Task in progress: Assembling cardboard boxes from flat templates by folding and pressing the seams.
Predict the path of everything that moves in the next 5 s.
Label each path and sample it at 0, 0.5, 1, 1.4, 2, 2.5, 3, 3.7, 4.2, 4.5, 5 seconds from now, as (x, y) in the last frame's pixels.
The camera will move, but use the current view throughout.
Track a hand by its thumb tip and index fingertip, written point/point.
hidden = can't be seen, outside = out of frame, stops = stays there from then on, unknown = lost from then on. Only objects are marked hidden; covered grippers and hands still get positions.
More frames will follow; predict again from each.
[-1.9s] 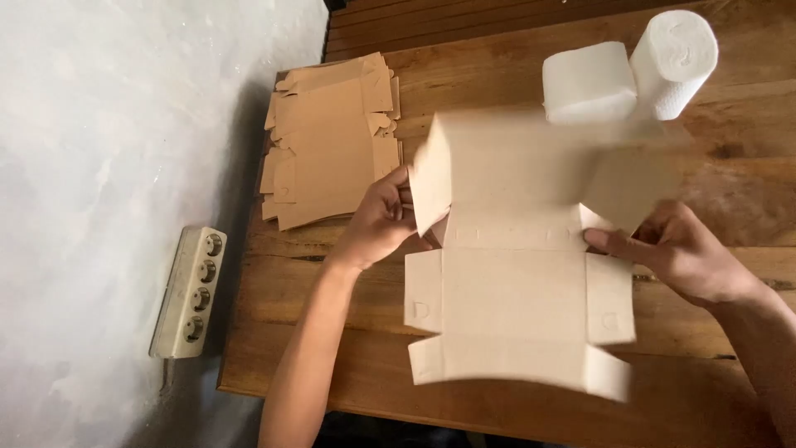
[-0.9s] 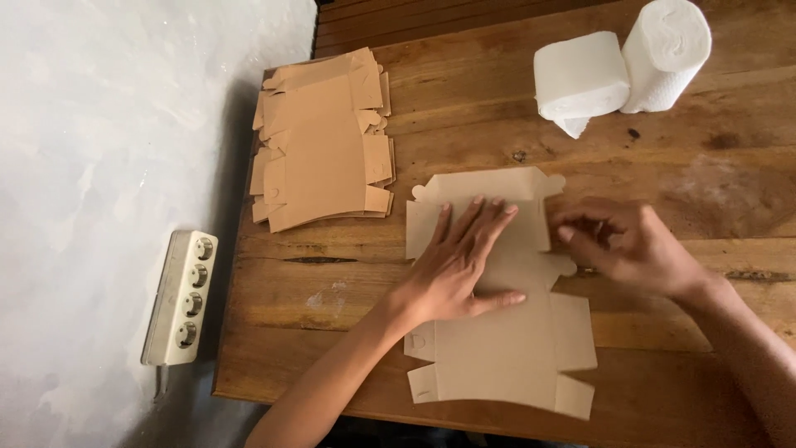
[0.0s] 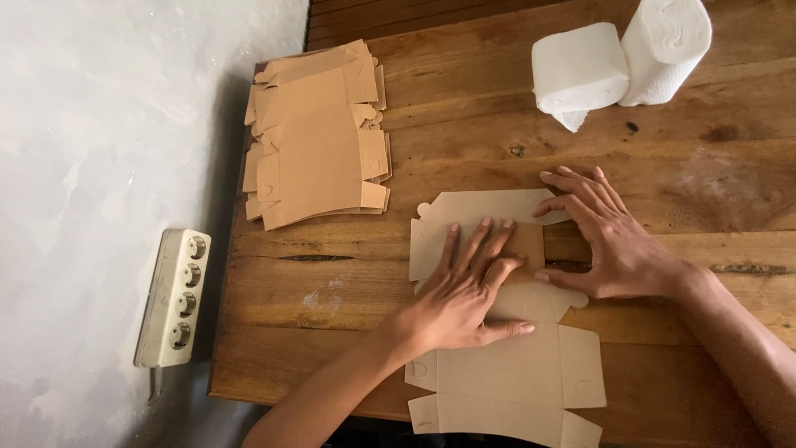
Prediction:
left hand: (530, 334)/(517, 261) (534, 331)/(520, 260) (534, 331)/(520, 259) (517, 281)/(509, 254) stops
right hand: (539, 277)/(535, 216) (538, 244)/(545, 209) (541, 244)/(542, 206) (540, 280)/(532, 206) (539, 240)/(544, 201) (542, 243)/(541, 201) (538, 278)/(531, 198) (538, 249)/(540, 197) (541, 280)/(530, 199) (539, 267)/(533, 195) (543, 231)/(543, 197)

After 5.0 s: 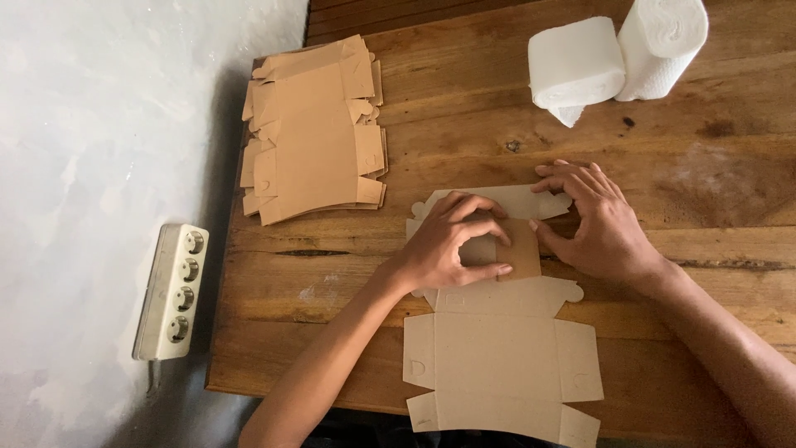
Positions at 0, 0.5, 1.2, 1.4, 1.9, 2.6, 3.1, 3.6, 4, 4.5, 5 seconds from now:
left hand: (509, 273)/(504, 247) (509, 274)/(504, 248) (507, 275)/(504, 249) (508, 275)/(503, 249) (506, 273)/(501, 248) (502, 271)/(503, 251) (498, 272)/(504, 249) (499, 269)/(501, 248) (430, 219)/(428, 190) (412, 245)/(397, 228) (444, 247)/(453, 237)
right hand: (537, 226)/(537, 193) (534, 268)/(528, 192) (534, 232)/(531, 195) (534, 222)/(533, 195) (535, 277)/(525, 198) (532, 228)/(533, 194) (534, 268)/(523, 199) (531, 244)/(525, 199) (533, 223)/(531, 198) (533, 268)/(520, 199) (555, 244)/(482, 208)

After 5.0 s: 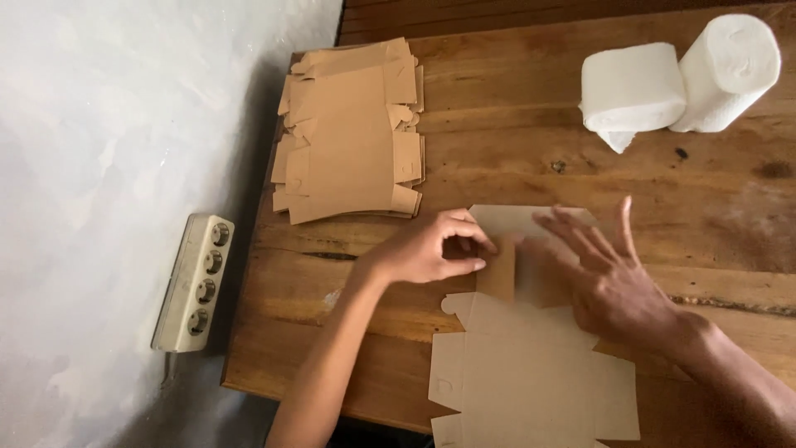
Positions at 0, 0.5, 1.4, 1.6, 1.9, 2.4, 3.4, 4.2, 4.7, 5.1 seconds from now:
left hand: (485, 268)/(494, 259) (480, 265)/(484, 230) (484, 250)/(483, 227) (482, 272)/(481, 227) (479, 289)/(480, 228) (482, 254)/(482, 225) (481, 278)/(484, 227) (483, 278)/(484, 227) (482, 284)/(484, 229) (482, 249)/(485, 223)
right hand: (598, 274)/(531, 233) (586, 280)/(516, 258) (571, 283)/(521, 258) (566, 283)/(519, 257) (560, 277)/(517, 258) stops

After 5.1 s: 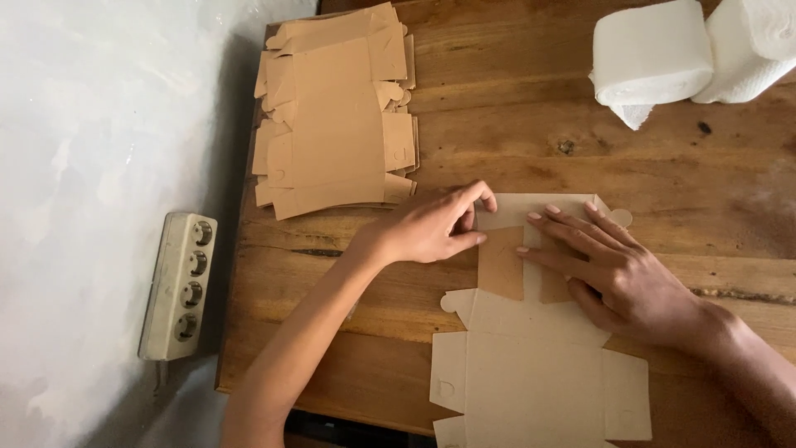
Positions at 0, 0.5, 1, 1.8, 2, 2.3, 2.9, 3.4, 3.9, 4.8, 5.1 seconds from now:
flat cardboard box template: (535, 332) (535, 332) (534, 332) (536, 335) (537, 333) (537, 353) (545, 333) (528, 321) (538, 340) (533, 319) (531, 321)
left hand: (483, 242)/(486, 214) (483, 282)/(487, 213) (483, 263)/(490, 208) (483, 269)/(484, 230) (481, 240)/(480, 229) (477, 253)/(476, 248) (437, 160)/(445, 251) (464, 239)/(463, 242) (553, 304)/(524, 198) (546, 281)/(541, 227) (544, 284)/(540, 227)
right hand: (573, 269)/(524, 251) (573, 273)/(526, 251) (574, 269)/(526, 251) (543, 275)/(531, 258) (542, 274)/(525, 253) (504, 286)/(522, 282) (715, 263)/(688, 252) (624, 252)/(626, 260) (608, 258)/(578, 246) (569, 271)/(564, 203) (570, 232)/(570, 196)

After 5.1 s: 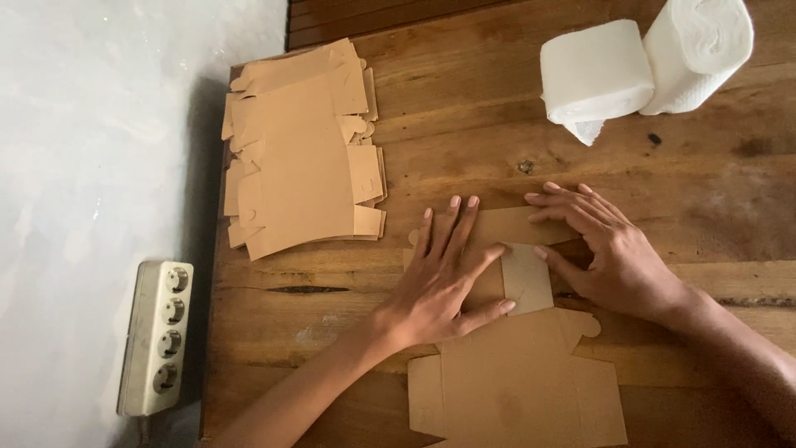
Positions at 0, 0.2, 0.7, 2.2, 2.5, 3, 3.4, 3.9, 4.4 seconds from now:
right hand: (536, 252)/(531, 217) (539, 269)/(526, 214) (537, 292)/(521, 211) (538, 275)/(525, 218) (540, 257)/(527, 215) (542, 305)/(520, 219) (540, 283)/(525, 213) (544, 267)/(525, 213) (541, 294)/(522, 214)

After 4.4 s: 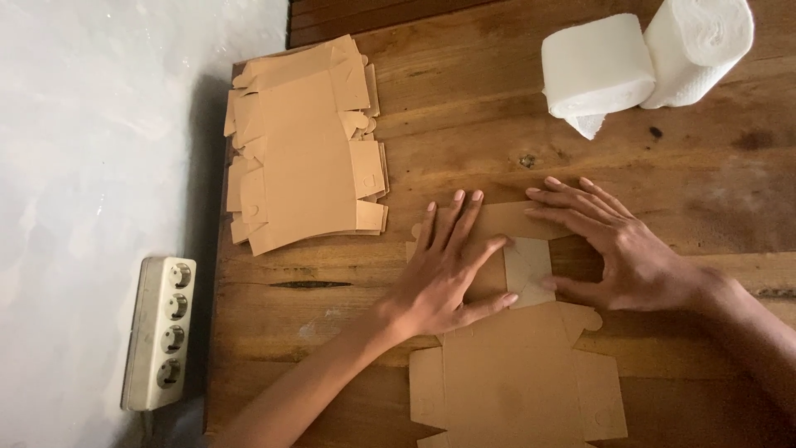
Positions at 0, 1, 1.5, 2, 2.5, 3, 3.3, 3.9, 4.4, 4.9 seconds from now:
left hand: (514, 301)/(507, 241) (514, 300)/(509, 240) (514, 300)/(509, 240) (514, 300)/(507, 242) (515, 299)/(508, 242) (514, 299)/(507, 242) (514, 300)/(508, 242) (449, 284)/(451, 208) (421, 301)/(402, 248) (436, 242)/(457, 227)
right hand: (543, 286)/(524, 206) (542, 292)/(522, 215) (541, 261)/(526, 211) (540, 298)/(519, 216) (542, 247)/(528, 215) (540, 292)/(523, 217) (539, 273)/(524, 217) (539, 263)/(526, 217) (539, 283)/(521, 222) (553, 255)/(517, 223)

